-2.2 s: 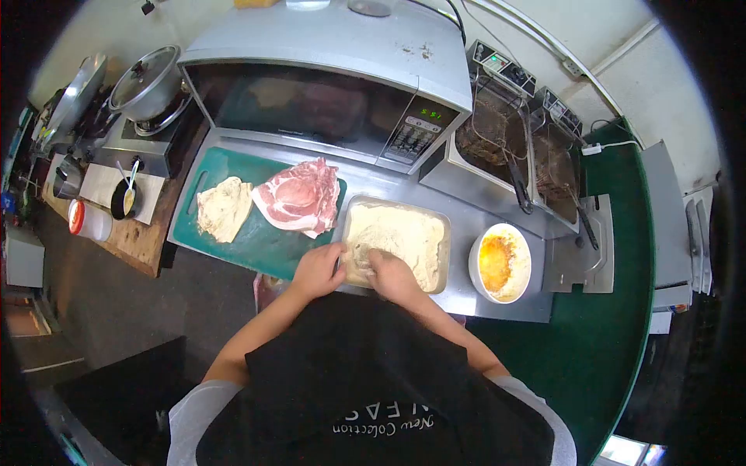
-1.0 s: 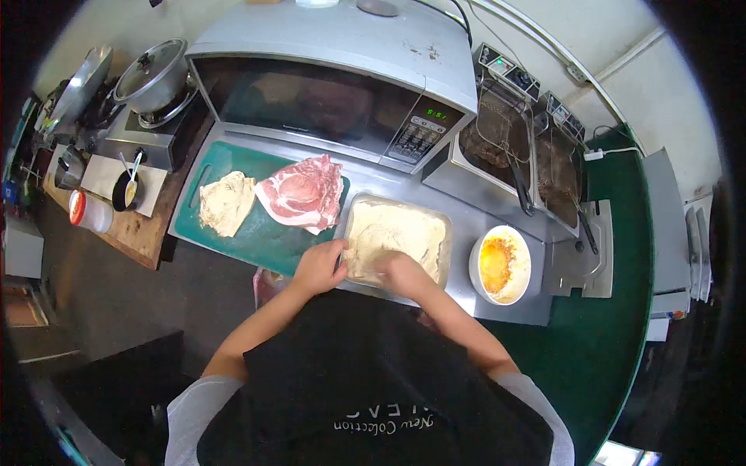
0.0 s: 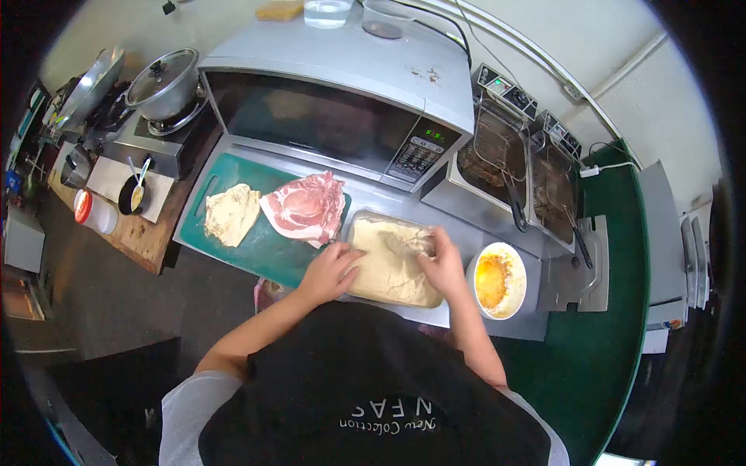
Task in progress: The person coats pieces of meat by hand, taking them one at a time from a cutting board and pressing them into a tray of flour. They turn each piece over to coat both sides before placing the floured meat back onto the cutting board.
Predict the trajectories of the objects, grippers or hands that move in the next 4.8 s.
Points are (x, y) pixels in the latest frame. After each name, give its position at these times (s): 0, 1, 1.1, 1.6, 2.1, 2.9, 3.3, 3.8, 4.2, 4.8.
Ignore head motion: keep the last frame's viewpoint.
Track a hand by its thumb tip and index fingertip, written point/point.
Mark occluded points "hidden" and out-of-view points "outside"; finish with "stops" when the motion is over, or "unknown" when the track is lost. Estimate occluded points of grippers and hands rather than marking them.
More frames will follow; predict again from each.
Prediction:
flour-coated pork slice: (407, 246) (319, 197) (270, 189) (231, 207) stops
pork slice: (305, 206) (305, 206) (305, 206) (305, 206) (305, 206) (305, 206) (312, 205) (316, 205) (319, 205) (335, 207)
left hand: (356, 273)/(361, 253) (277, 221)/(270, 209) (234, 218)/(226, 209) (229, 234)/(226, 231) (213, 234)/(209, 237) (283, 207)/(282, 185) (299, 200)/(299, 180) (294, 196)/(292, 190) (290, 194)/(290, 185) (328, 200)/(322, 188)
right hand: (418, 255)/(425, 233) (346, 189)/(335, 152) (288, 178)/(274, 148) (213, 185)/(204, 175) (206, 194)/(198, 184) (407, 272)/(411, 268) (392, 272)/(387, 266) (370, 277)/(378, 244) (368, 279)/(365, 259) (423, 251)/(427, 243)

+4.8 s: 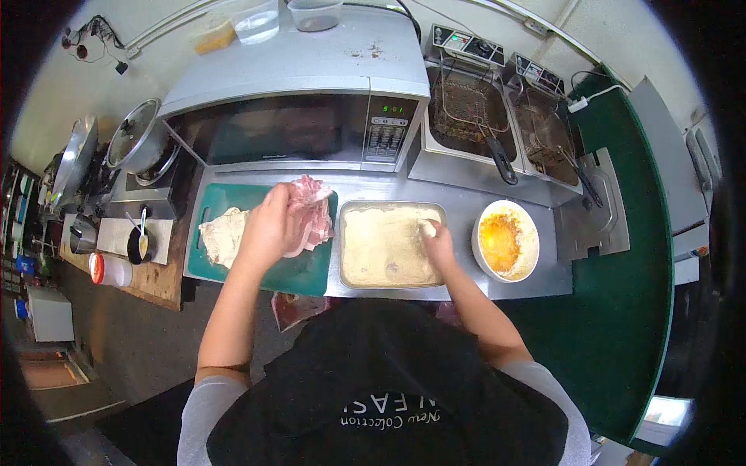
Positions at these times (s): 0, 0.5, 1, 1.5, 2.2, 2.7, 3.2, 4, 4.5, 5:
pork slice: (305, 210) (401, 244) (386, 240) (388, 242) (387, 244) (389, 242) (386, 244) (381, 241) (382, 240) (391, 222)
left hand: (297, 205)/(289, 195) (388, 229)/(384, 224) (332, 251)/(332, 242) (281, 256)/(276, 251) stops
right hand: (420, 228)/(423, 219) (436, 224)/(436, 223) (379, 247)/(382, 237) (404, 254)/(399, 241) (408, 226)/(404, 212) (417, 273)/(423, 259) (397, 242)/(397, 228) (387, 246)/(390, 235) (389, 241)/(396, 226) (394, 224)/(401, 215)

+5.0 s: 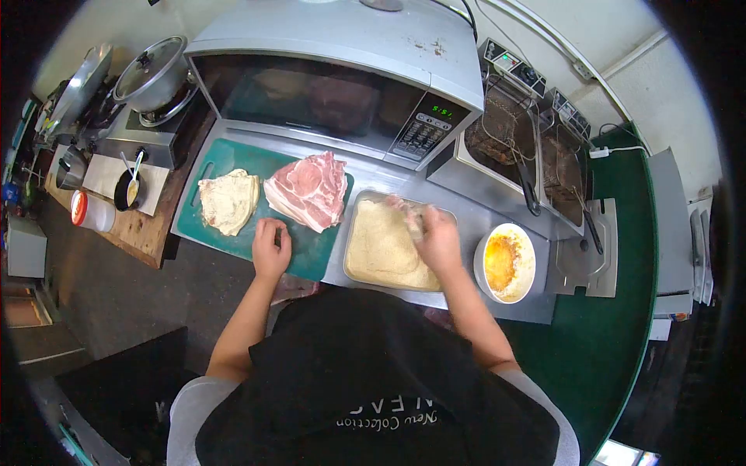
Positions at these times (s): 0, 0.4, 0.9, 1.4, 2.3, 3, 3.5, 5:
pork slice: (409, 221) (385, 246) (388, 245) (385, 241) (382, 243) (385, 243) (387, 242) (388, 186)
right hand: (412, 224)/(421, 217) (376, 267)/(376, 250) (404, 274)/(412, 260) (404, 256)/(405, 248) (377, 250)/(376, 238) (399, 271)/(397, 258) (365, 258)/(370, 237) (409, 173)/(409, 147)

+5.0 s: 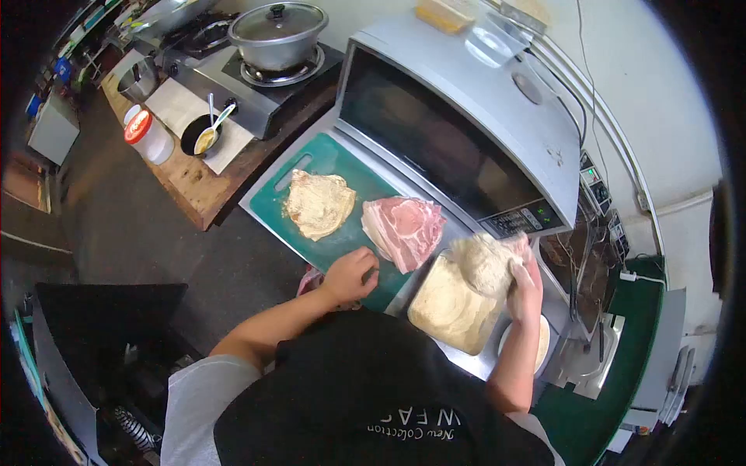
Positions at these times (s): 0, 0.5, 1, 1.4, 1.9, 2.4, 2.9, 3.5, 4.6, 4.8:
pork slice: (486, 263) (336, 203) (327, 200) stops
pork slice: (403, 230) (403, 230) (403, 230) (403, 230) (403, 230) (401, 224) (402, 224) (493, 276) (451, 299) (450, 299)
right hand: (513, 264)/(514, 238) (338, 184)/(323, 175) (322, 178)/(311, 171) (320, 171)/(311, 169) (324, 171)/(318, 154) (376, 199)/(378, 178) (412, 233)/(421, 219) (520, 269)/(517, 260) (475, 308)/(483, 294) (464, 313)/(473, 297)

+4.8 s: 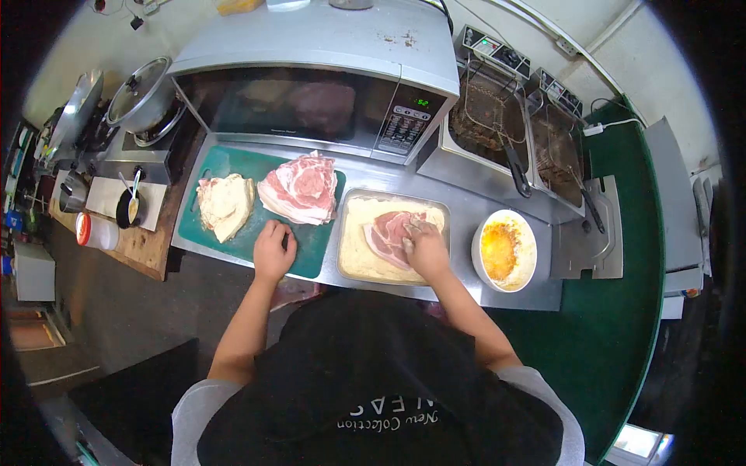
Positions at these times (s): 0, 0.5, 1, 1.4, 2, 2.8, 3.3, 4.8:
right hand: (405, 243)/(409, 223) (381, 250)/(386, 227) (354, 252)/(355, 229) (369, 260)/(356, 249) (389, 265)/(389, 249) (407, 238)/(411, 227) (417, 267)/(421, 264) (367, 274)/(361, 262)

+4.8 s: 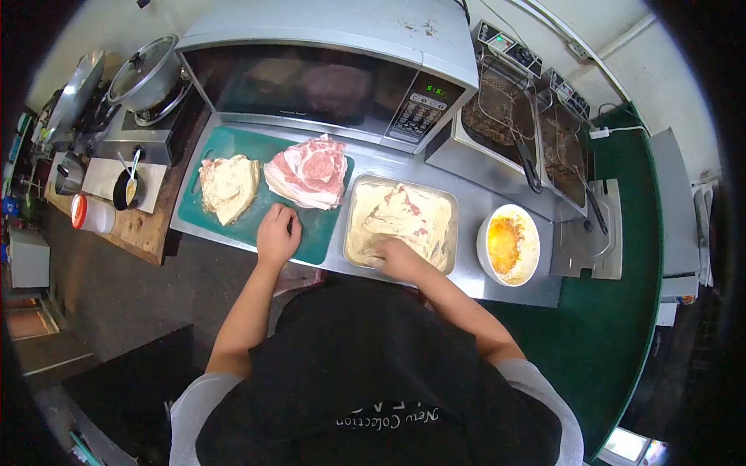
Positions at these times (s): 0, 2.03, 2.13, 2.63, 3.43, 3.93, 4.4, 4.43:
right hand: (373, 262)/(368, 250) (370, 238)/(363, 216) (377, 239)/(367, 223) (403, 253)/(402, 243) (420, 231)/(424, 217) (395, 230)/(393, 219) (404, 247)/(403, 240) (397, 250)/(397, 244)

